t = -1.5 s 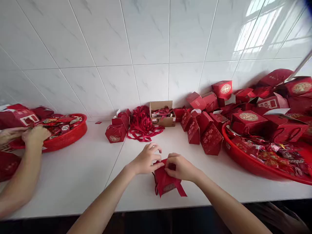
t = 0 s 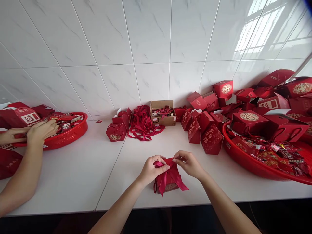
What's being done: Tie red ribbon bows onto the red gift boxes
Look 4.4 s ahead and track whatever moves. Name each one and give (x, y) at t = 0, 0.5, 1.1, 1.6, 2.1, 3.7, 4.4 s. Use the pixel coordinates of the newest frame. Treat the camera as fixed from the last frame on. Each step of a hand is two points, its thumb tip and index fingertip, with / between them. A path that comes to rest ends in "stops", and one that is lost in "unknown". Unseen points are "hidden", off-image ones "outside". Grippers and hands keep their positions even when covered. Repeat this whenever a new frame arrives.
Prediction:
red gift box: (167, 179) (167, 179) (167, 176) (176, 144) (177, 124) stops
red satin ribbon: (168, 171) (168, 172) (167, 170) (178, 137) (178, 120) stops
red gift box: (116, 132) (116, 132) (116, 132) (116, 132) (116, 132) (145, 158) (152, 167)
left hand: (170, 166)/(166, 167) (169, 169)/(162, 170) (153, 177)/(153, 170) (155, 179)/(155, 168) (158, 181)/(161, 177) (139, 166)/(132, 150) (136, 192)/(143, 197)
right hand: (173, 159)/(174, 162) (173, 160)/(175, 163) (182, 203)/(179, 160) (187, 158)/(193, 143) (183, 161)/(183, 154) (175, 143)/(174, 139) (151, 142)/(151, 137)

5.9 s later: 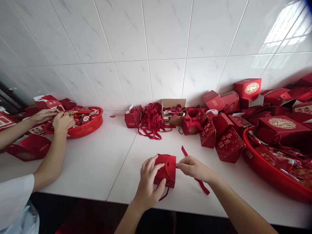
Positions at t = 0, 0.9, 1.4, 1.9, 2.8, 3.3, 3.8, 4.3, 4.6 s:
red satin ribbon: (193, 171) (190, 170) (175, 162) (196, 174) (171, 181) (176, 181) (157, 166) (173, 168) (175, 168)
left hand: (160, 180)/(165, 166) (164, 163)/(167, 164) (158, 158)/(162, 156) (156, 170)/(157, 165) (154, 170)/(151, 166) (152, 167)/(151, 163) (141, 167)/(140, 170) (156, 164)/(156, 163) (161, 164)/(158, 171)
right hand: (175, 165)/(189, 171) (172, 164)/(179, 168) (165, 156)/(164, 160) (260, 198)/(248, 199) (161, 165)/(163, 174) (159, 163)/(158, 171) (175, 155)/(173, 156) (181, 170)/(180, 165) (182, 172)/(183, 170)

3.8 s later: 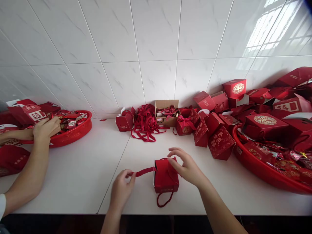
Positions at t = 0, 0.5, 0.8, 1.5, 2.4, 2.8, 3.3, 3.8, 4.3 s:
red satin ribbon: (152, 170) (169, 171) (171, 171) (168, 171) (166, 169) stops
left hand: (135, 172)/(134, 176) (151, 168)/(151, 167) (156, 168)/(153, 176) (154, 168)/(151, 175) (131, 175)/(134, 168) unknown
right hand: (170, 158)/(168, 159) (176, 173)/(176, 167) (177, 174)/(178, 172) (177, 165)/(184, 174) (190, 173)/(191, 171) (194, 172)/(196, 173) (198, 154)/(200, 155) (184, 147)/(185, 147) (184, 141)/(184, 141)

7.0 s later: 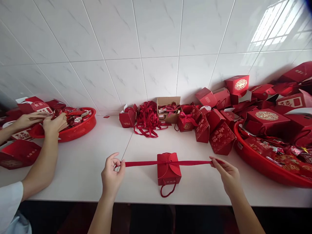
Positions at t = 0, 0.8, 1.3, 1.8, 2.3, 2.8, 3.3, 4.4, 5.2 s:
red satin ribbon: (168, 163) (169, 162) (168, 164) (169, 164) (172, 157) (168, 161) (166, 162) (167, 161) (168, 160)
left hand: (125, 160)/(120, 153) (159, 164)/(158, 158) (160, 164)/(151, 169) (158, 165)/(151, 163) (170, 157)/(168, 151) (163, 159)/(161, 151) (161, 161)/(154, 172) (164, 166)/(164, 166) (163, 159)/(160, 156)
right hand: (212, 160)/(209, 158) (178, 159)/(181, 166) (178, 159)/(191, 167) (183, 158)/(192, 169) (182, 159)/(179, 161) (169, 159)/(167, 163) (169, 161)/(165, 163) (170, 161)/(172, 160) (167, 163)/(165, 168)

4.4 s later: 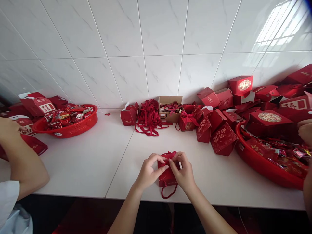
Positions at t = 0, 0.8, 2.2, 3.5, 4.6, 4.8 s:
red gift box: (168, 170) (169, 169) (170, 176) stops
red satin ribbon: (168, 159) (169, 158) (171, 170) (169, 173) (172, 171) (173, 172)
left hand: (165, 165)/(164, 165) (163, 157)/(161, 154) (168, 165)/(169, 167) (169, 170)/(168, 171) (172, 167)/(159, 165) (173, 169)/(159, 165)
right hand: (171, 159)/(173, 159) (168, 162)/(165, 166) (176, 167)/(170, 156) (176, 174)/(166, 177) (182, 164)/(178, 169) (183, 163)/(182, 168)

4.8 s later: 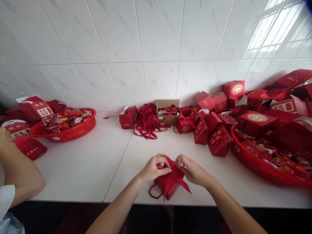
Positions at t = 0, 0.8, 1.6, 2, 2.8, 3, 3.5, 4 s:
red satin ribbon: (172, 174) (172, 171) (172, 173) (173, 172) (172, 172) (172, 172) (169, 169) (169, 167)
left hand: (171, 170)/(157, 167) (171, 170)/(161, 173) (172, 176)/(167, 174) (171, 171)/(159, 176) (169, 166)/(168, 171) (167, 165)/(162, 176) (167, 161)/(163, 169) (166, 159)/(166, 163)
right hand: (181, 165)/(180, 169) (176, 164)/(179, 169) (179, 162)/(181, 169) (181, 162)/(182, 169) (183, 155)/(181, 156) (173, 167)/(172, 169) (170, 171)/(172, 175) (170, 170)/(171, 173)

